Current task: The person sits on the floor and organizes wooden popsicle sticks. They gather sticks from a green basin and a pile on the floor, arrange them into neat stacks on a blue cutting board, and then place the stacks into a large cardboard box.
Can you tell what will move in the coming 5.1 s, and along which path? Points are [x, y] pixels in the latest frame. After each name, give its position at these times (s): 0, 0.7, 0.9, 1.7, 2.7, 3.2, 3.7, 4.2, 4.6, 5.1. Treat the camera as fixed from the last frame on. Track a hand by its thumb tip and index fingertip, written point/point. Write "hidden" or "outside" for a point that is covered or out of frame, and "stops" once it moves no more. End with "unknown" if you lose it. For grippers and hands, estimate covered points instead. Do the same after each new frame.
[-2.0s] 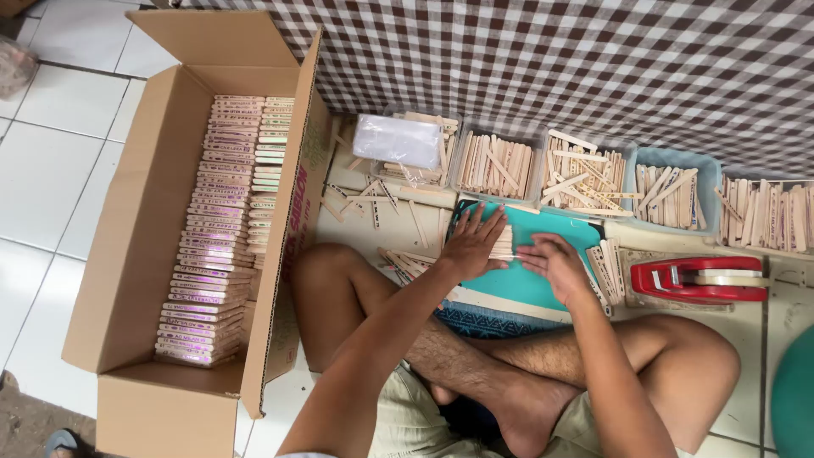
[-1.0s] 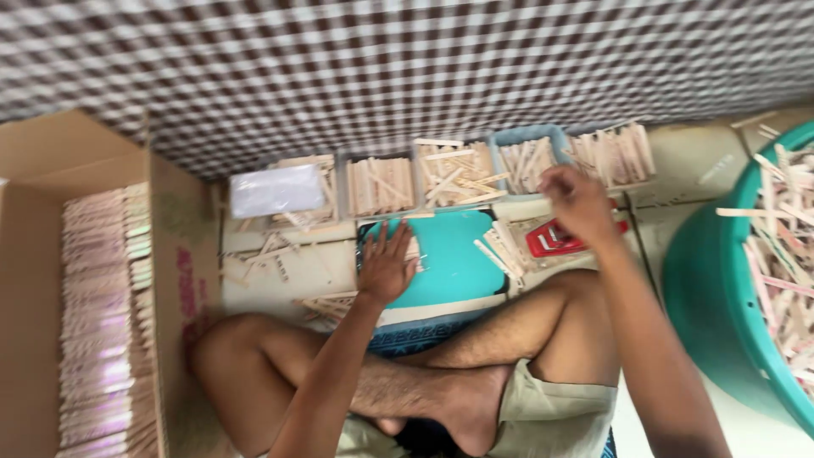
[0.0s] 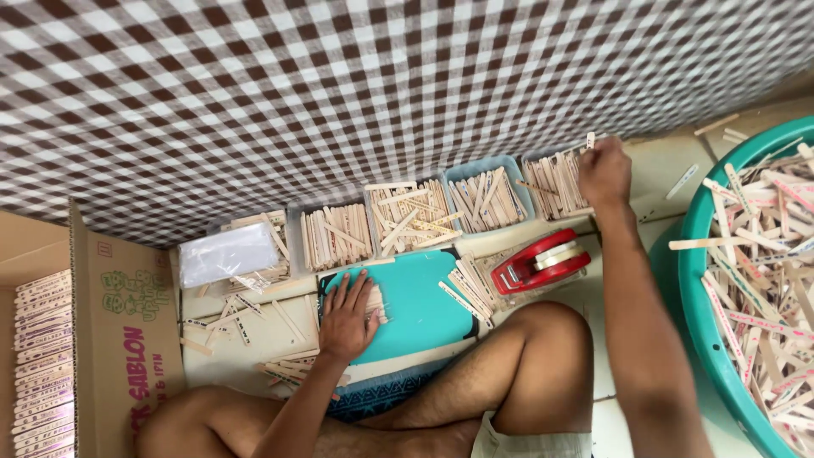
flat pack of wooden sticks: [361, 305] [364, 295] [364, 295] [368, 307] [366, 306] [364, 306] [364, 309] [341, 316] [361, 311] [374, 317]
wooden stick with pink print: [590, 145] [371, 319] [378, 319] [403, 321] [404, 319] [381, 321] hidden hidden hidden hidden
printed wooden stick: hidden hidden hidden hidden hidden hidden hidden [373, 331] [421, 301] [407, 304]
left hand: [378, 310]/[372, 280] [362, 314]/[364, 307] [364, 310]/[367, 305] [365, 326]/[362, 293] [377, 321]/[362, 289] [372, 319]/[358, 290] [378, 317]/[362, 288] [361, 305]/[378, 288] [386, 327]/[366, 289] [386, 338]/[376, 297]
right hand: [594, 149]/[600, 148] [378, 323]/[377, 316] [379, 318]/[377, 314] [405, 320]/[399, 317] [408, 320]/[404, 311] [398, 318]/[395, 309] [399, 307]/[397, 299] [377, 317]/[372, 316] [424, 306]/[424, 303] [404, 308]/[407, 301]

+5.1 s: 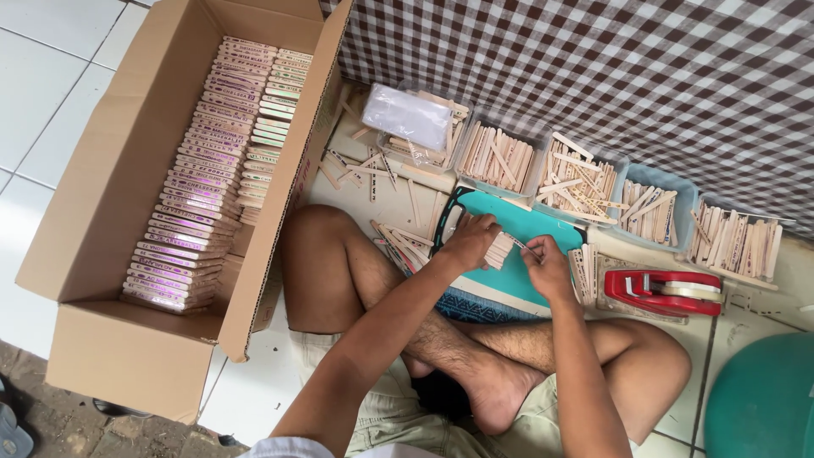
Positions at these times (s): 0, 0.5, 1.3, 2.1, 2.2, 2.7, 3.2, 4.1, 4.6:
flat pack of wooden sticks: [488, 244] [486, 241] [485, 240] [482, 233] stops
printed wooden stick: [528, 251] [529, 242] [499, 245] hidden hidden hidden hidden hidden hidden
wooden stick with purple print: hidden hidden hidden hidden [581, 260] [570, 264] [512, 241] stops
left hand: [485, 267]/[498, 230] [495, 266]/[504, 227] [499, 266]/[507, 226] [506, 254]/[515, 233] [509, 255]/[518, 229] [521, 242]/[525, 218] [515, 232]/[523, 235] [510, 229]/[521, 236] [517, 232]/[524, 224]
right hand: [524, 252]/[528, 248] [538, 247]/[548, 242] [525, 246]/[525, 230] [572, 269]/[583, 266] [575, 270]/[583, 269] [580, 258]/[587, 259] [517, 242]/[520, 242] [506, 239]/[510, 240] [509, 245]/[516, 246]

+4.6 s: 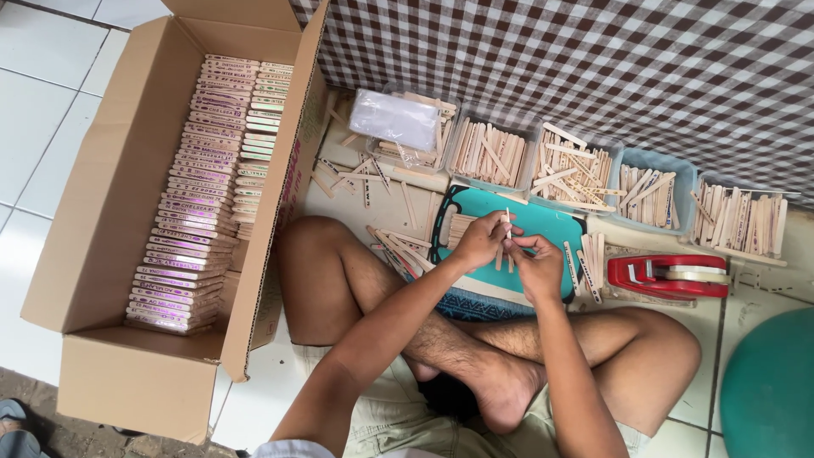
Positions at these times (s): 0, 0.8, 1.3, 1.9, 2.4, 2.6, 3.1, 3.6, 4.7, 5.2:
flat pack of wooden sticks: [469, 233] [469, 233] [469, 233] [489, 233] [493, 229] stops
wooden stick with purple print: [507, 232] [525, 233] [520, 239] [527, 252] [534, 251] [531, 252] [526, 254] [526, 253] [524, 247] [527, 246]
wooden stick with dark print: [499, 254] [492, 292] stops
plain wooden stick: [511, 254] [545, 280] stops
left hand: [514, 226]/[520, 217] [516, 231]/[513, 199] [506, 222]/[509, 226] [501, 239]/[506, 213] [502, 238]/[508, 215] stops
right hand: [508, 239]/[515, 240] [525, 238]/[524, 233] [517, 239]/[518, 235] [522, 252]/[519, 245] [527, 253]/[529, 248] [523, 252]/[526, 248] stops

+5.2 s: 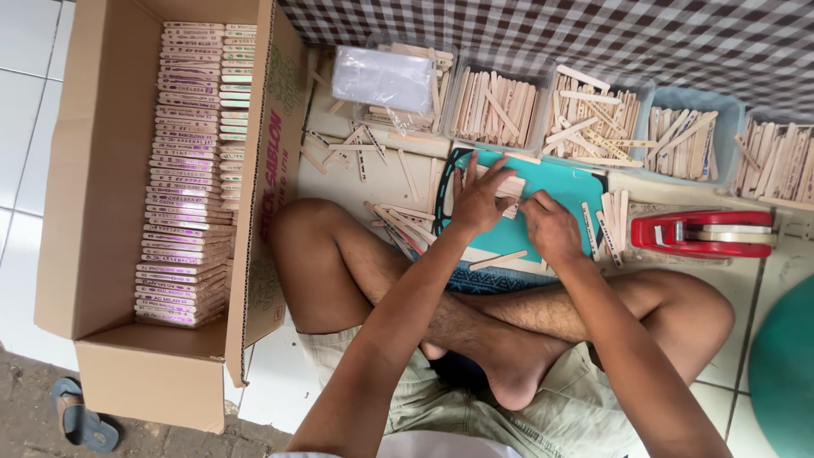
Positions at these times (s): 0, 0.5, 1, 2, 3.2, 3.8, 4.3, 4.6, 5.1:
flat pack of wooden sticks: [497, 192] [492, 195] [491, 195] [490, 188] [483, 187] [481, 189] [484, 190] stops
wooden stick with purple print: [532, 206] [533, 211] [533, 213] [516, 201] hidden hidden hidden hidden hidden
wooden stick with dark print: [499, 260] [499, 260] [499, 260] [499, 260] [499, 260] [499, 260] [490, 255] [545, 215] [536, 206]
right hand: [522, 209]/[520, 208] [559, 227]/[552, 222] [556, 224]/[556, 223] [541, 204]/[536, 184] [528, 211]/[527, 201] [527, 189]/[531, 175] [495, 264]/[487, 253] [538, 214]/[546, 214] [526, 206]/[528, 203]

